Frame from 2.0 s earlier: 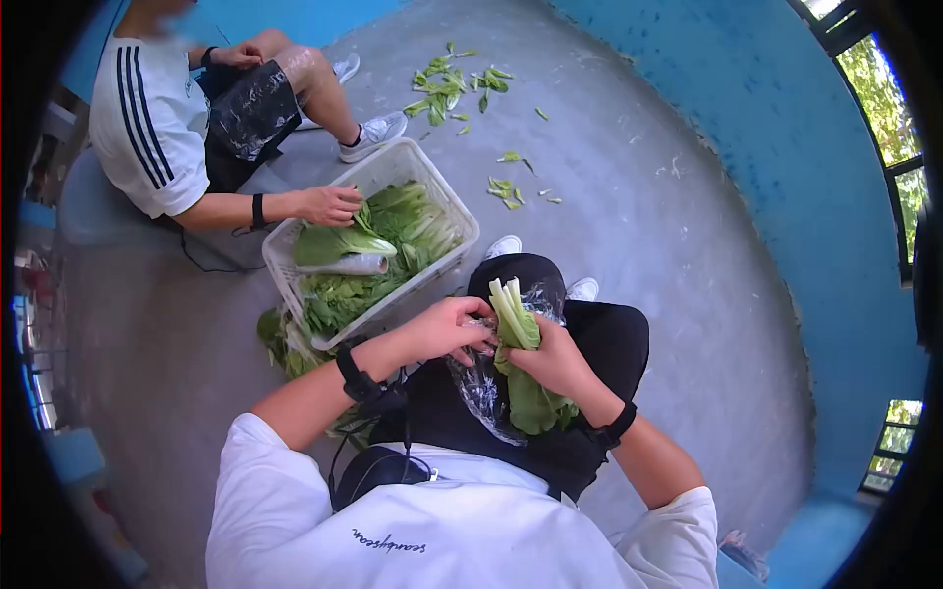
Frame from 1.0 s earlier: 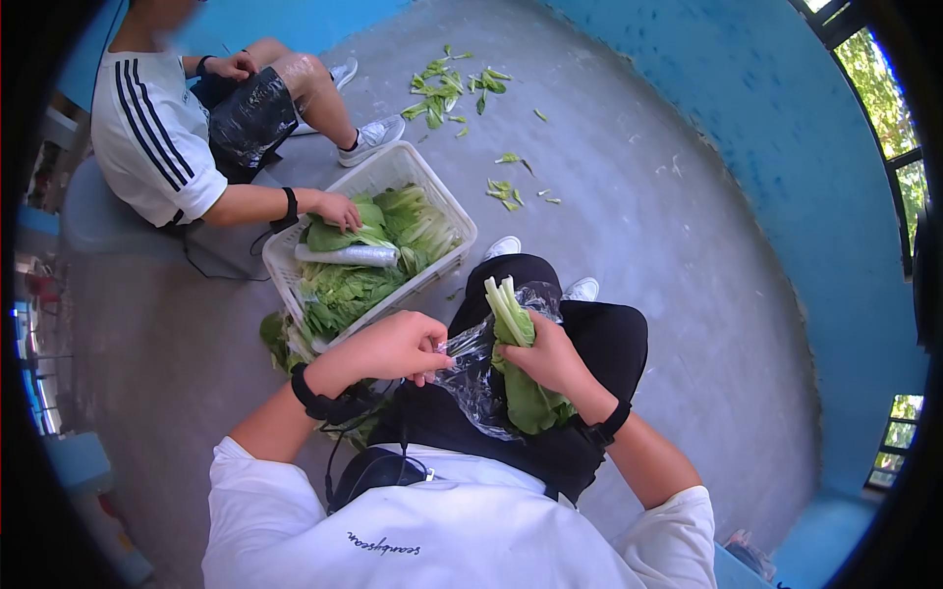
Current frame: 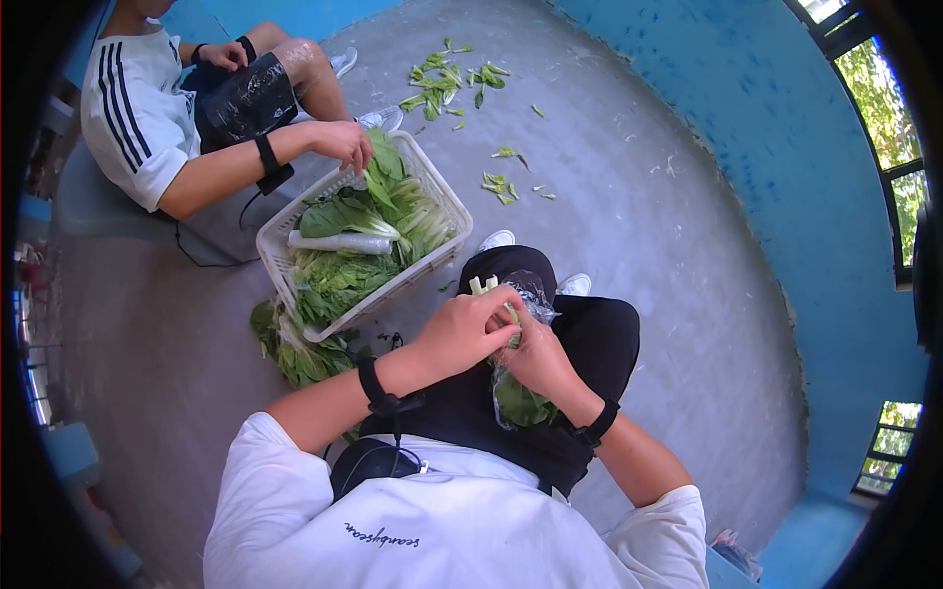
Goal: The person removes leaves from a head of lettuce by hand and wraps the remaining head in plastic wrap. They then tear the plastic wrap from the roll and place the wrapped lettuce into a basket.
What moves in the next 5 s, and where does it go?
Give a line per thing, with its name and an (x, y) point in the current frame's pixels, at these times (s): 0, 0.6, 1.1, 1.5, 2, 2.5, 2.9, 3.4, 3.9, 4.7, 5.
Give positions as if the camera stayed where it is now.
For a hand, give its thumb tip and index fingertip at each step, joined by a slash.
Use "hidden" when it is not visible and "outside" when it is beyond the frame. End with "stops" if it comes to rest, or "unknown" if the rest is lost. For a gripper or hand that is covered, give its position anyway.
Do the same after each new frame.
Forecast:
bunch of lettuce leaves: (513, 361) (507, 351) (510, 348) (514, 343) (510, 337) (509, 334) (505, 329) (507, 324) (506, 307) (514, 298) (512, 294)
sheet of clear plastic wrap: (523, 324) (519, 332) (530, 334) (528, 332) (516, 326) (507, 323) (504, 319) (510, 315) (510, 307) (518, 301) (517, 298)
left hand: (508, 328)/(515, 310) (517, 342)/(510, 319) (522, 314)/(532, 305) (520, 300)/(527, 295) (514, 288)/(522, 285) (495, 271)/(501, 273) (488, 266)/(495, 270) (504, 280)/(505, 276) (509, 275)/(504, 267) (498, 257)/(490, 240) (495, 253)/(488, 244)
right hand: (490, 345)/(503, 311) (488, 353)/(498, 311) (492, 361)/(506, 314) (499, 358)/(507, 305) (506, 350)/(513, 305) (537, 325)/(532, 317) (562, 302)/(562, 295) (544, 312)/(548, 311) (511, 338)/(508, 317) (563, 321)/(567, 313) (528, 340)/(534, 335)

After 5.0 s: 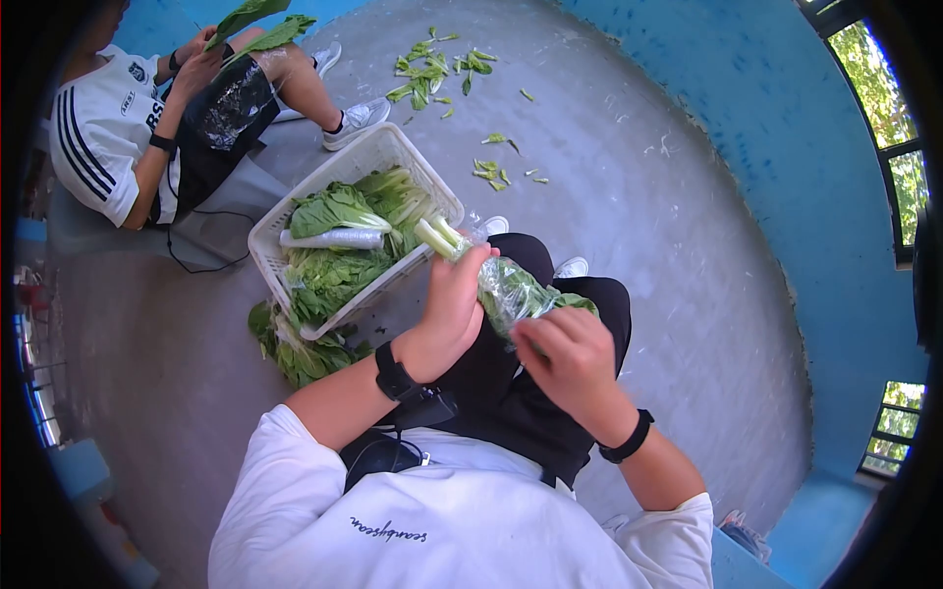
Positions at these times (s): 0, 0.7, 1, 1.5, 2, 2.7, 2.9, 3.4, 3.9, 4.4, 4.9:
bunch of lettuce leaves: (504, 289) (513, 302) (536, 307) (541, 310) (564, 349) (564, 361) (553, 340) (548, 305) (534, 310) (539, 321) (537, 337)
sheet of clear plastic wrap: (508, 293) (515, 308) (540, 314) (544, 310) (564, 349) (564, 363) (552, 343) (553, 313) (541, 317) (538, 321) (538, 337)
left hand: (484, 247)/(476, 238) (510, 275)/(501, 253) (550, 303)/(536, 250) (567, 328)/(576, 290) (584, 383)/(590, 362) (584, 387)/(591, 359) (583, 349)/(587, 321) (535, 273)/(541, 255) (528, 279)/(538, 266) (558, 322)/(562, 302) (556, 334)/(572, 294)
right hand: (522, 336)/(528, 331) (520, 333)/(548, 258) (517, 354)/(538, 280) (526, 360)/(537, 299) (600, 309)/(588, 256) (602, 335)/(593, 301) (614, 319)/(626, 283) (541, 402)/(564, 378) (561, 380)/(563, 372) (560, 353)/(571, 345) (554, 364)/(555, 339)

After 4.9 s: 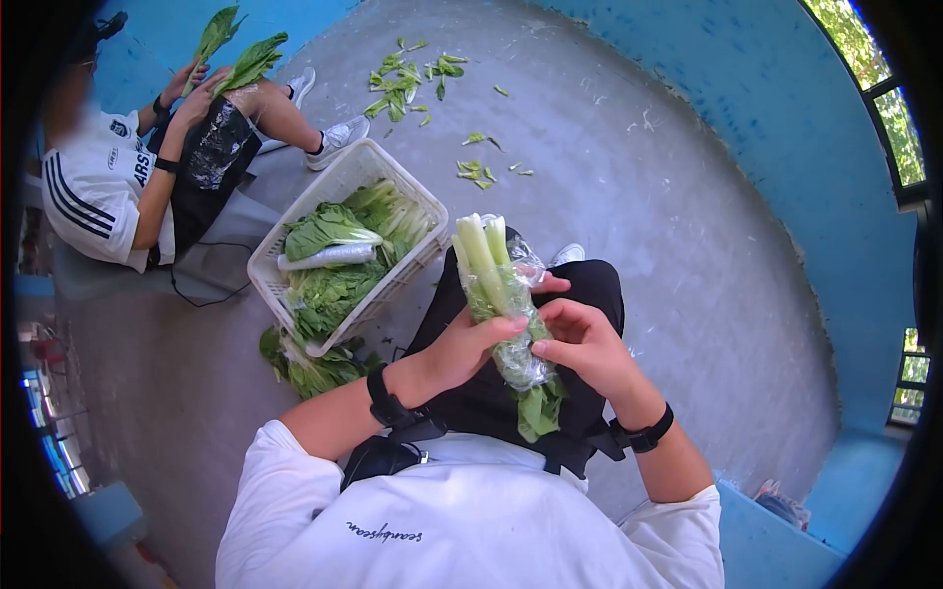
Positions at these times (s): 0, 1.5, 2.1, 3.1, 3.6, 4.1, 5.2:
bunch of lettuce leaves: (510, 321) (535, 348) (533, 361) (544, 344) (567, 334) (562, 317) (542, 337)
sheet of clear plastic wrap: (511, 321) (547, 349) (539, 358) (544, 344) (567, 334) (562, 317) (542, 337)
left hand: (523, 315)/(541, 274) (546, 372)/(545, 330) (551, 378)/(545, 348) (546, 386)/(564, 341) (562, 386)/(557, 317) (548, 369)/(556, 340) (549, 370)/(554, 336)
right hand: (533, 347)/(533, 323) (576, 325)/(574, 317) (579, 352)/(565, 316) (624, 375)/(602, 241) (578, 290)/(589, 271) (581, 316)/(586, 239) (576, 319)/(568, 238)

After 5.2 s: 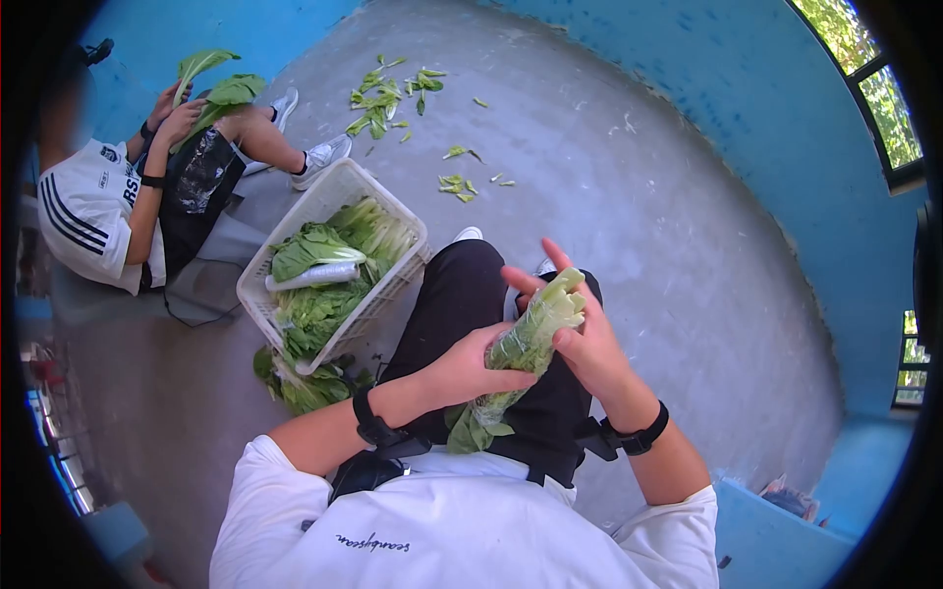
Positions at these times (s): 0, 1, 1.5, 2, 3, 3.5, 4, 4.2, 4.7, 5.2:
bunch of lettuce leaves: (523, 346) (522, 361) (505, 317) (478, 317) (478, 324) (411, 306) (381, 339) (336, 334) (267, 434) (346, 462)
sheet of clear plastic wrap: (523, 346) (511, 364) (490, 321) (461, 313) (468, 330) (385, 311) (358, 340) (320, 332) (257, 434) (333, 465)
left hand: (533, 380)/(540, 345) (493, 366)/(534, 337) (485, 329)/(490, 296) (453, 294)/(475, 278) (466, 345)/(486, 316) (394, 338)/(377, 282) (365, 340)/(354, 310) (321, 341)/(310, 305) (242, 422)/(244, 423) (314, 464)/(321, 464)
right hand: (550, 326)/(545, 243) (522, 379)/(492, 317) (512, 339)/(530, 310) (507, 343)/(512, 303) (503, 373)/(505, 359) (563, 349)/(564, 317) (563, 341)/(561, 300) (564, 330)/(560, 292) (568, 309)/(563, 283) (571, 313)/(566, 283)

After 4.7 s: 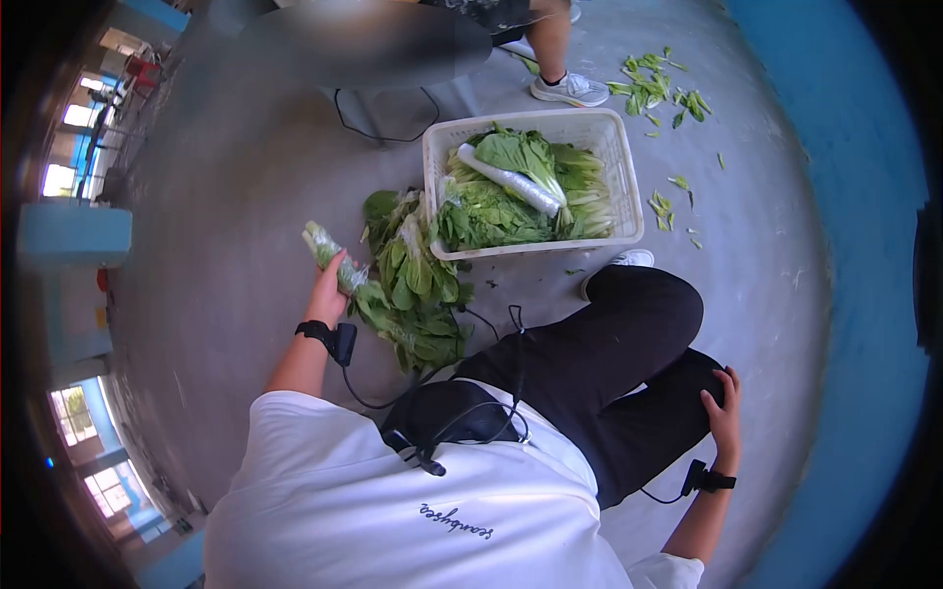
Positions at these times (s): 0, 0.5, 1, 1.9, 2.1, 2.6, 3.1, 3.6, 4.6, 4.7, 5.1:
bunch of lettuce leaves: (351, 275) (387, 342) (394, 360) (416, 335) stops
sheet of clear plastic wrap: (346, 272) (379, 340) (383, 357) hidden hidden hidden hidden hidden hidden hidden hidden
head of lettuce: (525, 161) (525, 161) (525, 161) (525, 161) (525, 161) (525, 161) (525, 161) (528, 168) (559, 154) (574, 160) (584, 151)
left hand: (341, 251)/(339, 251) (364, 328)/(366, 329) (370, 347)/(373, 354) (379, 282)/(378, 281) (443, 236)/(440, 226) (548, 232)/(562, 215) (558, 215)/(556, 197) (560, 214)/(553, 201) (579, 181)/(585, 166) (583, 169)/(591, 154) (573, 115)/(579, 104)
right hand: (705, 395)/(716, 373) (703, 399)/(716, 374) (700, 397)/(714, 371) (703, 399)/(717, 376) (705, 400)/(720, 379) (712, 412)/(720, 393) (727, 405)/(727, 392) (732, 399)/(728, 391) (737, 399)/(735, 387) (738, 398)/(736, 388) (735, 405)/(734, 395)

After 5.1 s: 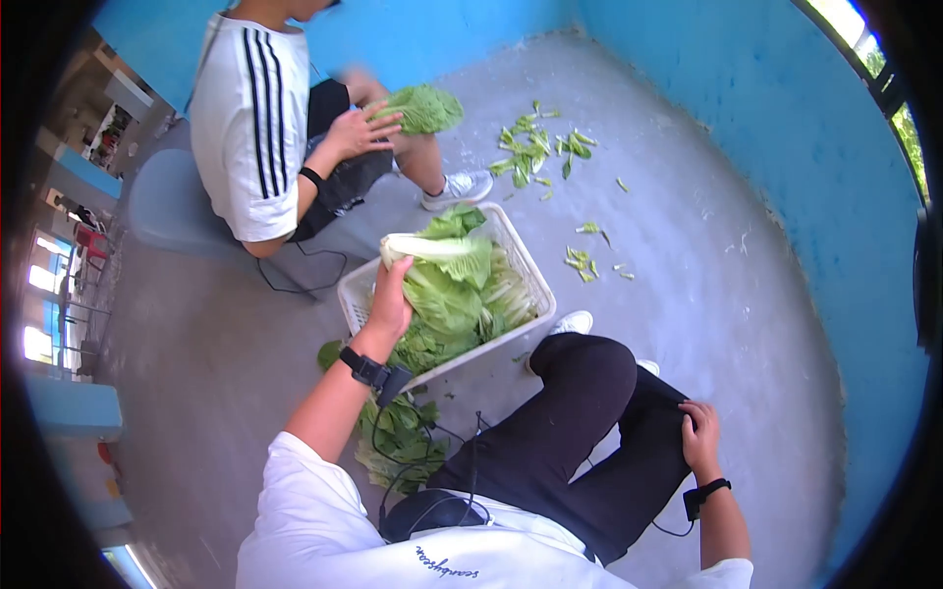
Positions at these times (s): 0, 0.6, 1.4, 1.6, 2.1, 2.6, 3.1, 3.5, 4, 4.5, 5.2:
head of lettuce: (442, 272) (569, 429) (560, 442) (565, 441) (565, 441) (563, 431) (567, 439) (568, 436) (567, 436) (562, 431) (560, 429)
loose lettuce leaves: hidden hidden hidden hidden (625, 393) (673, 398) (650, 407) (655, 431) (662, 431) (657, 439) (693, 421)
left hand: (407, 259)/(414, 241) (579, 371)/(603, 363) (596, 398)/(599, 400) (601, 398)/(603, 400) (606, 407)/(602, 405) (611, 396)/(609, 390) (603, 398)/(610, 396) (606, 398)/(613, 397) (609, 401)/(611, 399) (616, 396)/(614, 396) (616, 389)/(611, 391)
right hand: (687, 419)/(684, 410) (681, 471)/(683, 465) (605, 409)/(611, 399) (615, 405)/(619, 397) (636, 404)/(633, 390) (664, 403)/(669, 400) (616, 392)/(621, 387) (616, 391)/(617, 387) (620, 393)/(624, 391) (629, 386)/(629, 384) (672, 371)/(676, 377)

